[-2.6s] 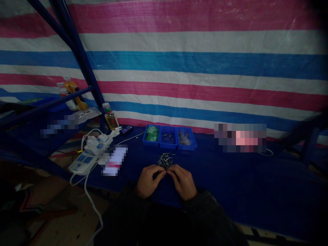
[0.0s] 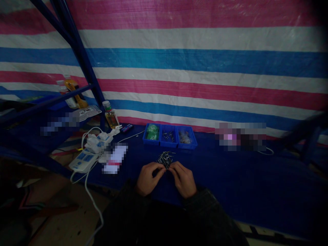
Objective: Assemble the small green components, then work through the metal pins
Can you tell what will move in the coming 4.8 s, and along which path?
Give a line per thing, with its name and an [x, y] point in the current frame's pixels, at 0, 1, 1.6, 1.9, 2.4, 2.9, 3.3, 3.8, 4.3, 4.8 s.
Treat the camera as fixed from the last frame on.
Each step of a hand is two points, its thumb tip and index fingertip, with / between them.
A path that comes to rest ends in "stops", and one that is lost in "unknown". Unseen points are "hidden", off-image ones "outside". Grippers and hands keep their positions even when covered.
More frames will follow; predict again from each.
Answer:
small metal pin: [167, 169] [167, 169] [174, 137] hidden hidden hidden hidden hidden hidden hidden
small metal pin: hidden hidden hidden [174, 154] [175, 155] [166, 169] [166, 170] [167, 169] [172, 158] hidden
left hand: [165, 170]/[166, 172] [165, 169]/[166, 171] [160, 165]/[161, 166] [161, 165]/[162, 167] [160, 164]/[162, 163] [165, 170]/[167, 170] [165, 170]/[167, 171] [164, 168]/[166, 170] [161, 164]/[162, 167] [161, 164]/[162, 167]
right hand: [171, 169]/[168, 172] [171, 169]/[168, 171] [177, 137]/[175, 136] [177, 154]/[175, 154] [179, 155]/[177, 157] [171, 170]/[167, 170] [171, 170]/[166, 171] [172, 168]/[170, 172] [176, 157]/[174, 159] [177, 152]/[175, 152]

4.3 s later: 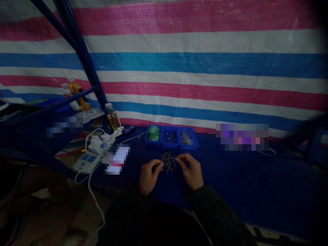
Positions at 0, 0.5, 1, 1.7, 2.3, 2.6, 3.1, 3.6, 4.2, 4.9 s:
small metal pin: hidden hidden [174, 158] [170, 167] [166, 168] [168, 169] stops
left hand: [163, 164]/[164, 167] [163, 165]/[165, 168] [163, 165]/[165, 167] [167, 170]/[169, 168] [165, 170]/[168, 170] stops
right hand: [177, 157]/[176, 159] [179, 152]/[177, 153] [176, 157]/[175, 159] [174, 168]/[172, 169] [170, 170]/[166, 167] [170, 170]/[166, 168] [172, 171]/[167, 173] [172, 170]/[168, 171] [172, 170]/[168, 170] [173, 168]/[171, 171]

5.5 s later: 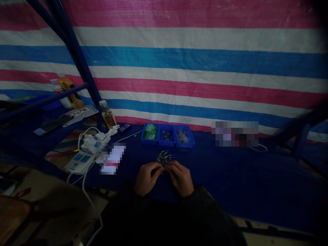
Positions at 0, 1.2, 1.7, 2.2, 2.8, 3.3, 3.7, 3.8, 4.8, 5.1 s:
right hand: [168, 169]/[164, 171] [177, 161]/[174, 158] [181, 159]/[177, 162] [171, 165]/[167, 167] [166, 168]/[161, 165] [166, 168]/[162, 168] [166, 168]/[162, 168] stops

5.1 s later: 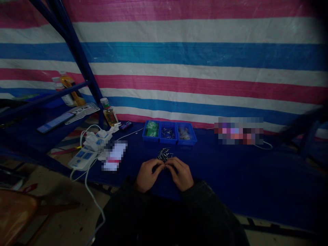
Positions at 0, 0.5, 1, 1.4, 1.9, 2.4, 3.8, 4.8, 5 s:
small metal pin: [165, 164] [165, 163] [165, 164] [165, 163] [165, 163] [172, 157] hidden hidden hidden
small metal pin: hidden hidden hidden hidden hidden hidden [172, 155] [165, 165] [165, 164]
left hand: [164, 166]/[165, 168] [163, 164]/[165, 168] [163, 164]/[165, 168] [163, 164]/[165, 168] [162, 163]/[163, 166] [160, 161]/[161, 163] [161, 162]/[163, 165] [164, 165]/[165, 169] [164, 166]/[165, 169]
right hand: [168, 165]/[165, 167] [169, 165]/[165, 164] [169, 165]/[166, 163] [170, 163]/[167, 164] [169, 163]/[168, 167] [173, 155]/[171, 157] [174, 155]/[173, 157] [169, 165]/[165, 166] [169, 165]/[164, 166]

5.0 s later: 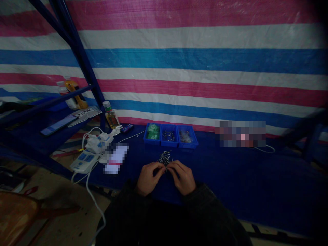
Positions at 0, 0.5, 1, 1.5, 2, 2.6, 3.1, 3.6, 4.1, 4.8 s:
small metal pin: [167, 167] [167, 167] [167, 167] [167, 168] [167, 168] [173, 150] hidden hidden hidden hidden
small metal pin: hidden hidden hidden hidden hidden hidden hidden [171, 159] [170, 162] [167, 168]
left hand: [165, 169]/[167, 172] [165, 168]/[167, 171] [164, 167]/[165, 171] [165, 168]/[167, 172] [165, 169]/[166, 173] [161, 165]/[163, 167] [162, 165]/[164, 168] [159, 163]/[163, 163] [162, 164]/[164, 162] [166, 169]/[168, 172]
right hand: [170, 168]/[166, 170] [171, 167]/[168, 169] [172, 166]/[170, 169] [171, 168]/[168, 170] [170, 168]/[167, 170] [177, 150]/[174, 151] [179, 155]/[178, 159] [177, 161]/[171, 160] [175, 163]/[170, 162] [171, 168]/[168, 168]

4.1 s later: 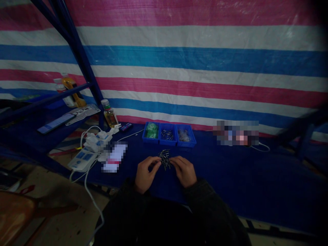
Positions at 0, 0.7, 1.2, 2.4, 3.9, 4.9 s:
small metal pin: [169, 161] [166, 167] stops
left hand: [160, 163]/[163, 160] [165, 168]/[166, 171] [165, 168]/[166, 171] [164, 167]/[166, 171] [164, 168]/[166, 170] [164, 167]/[166, 168]
right hand: [173, 162]/[169, 161] [170, 166]/[166, 167] [167, 167]/[168, 172] [168, 168]/[165, 169] stops

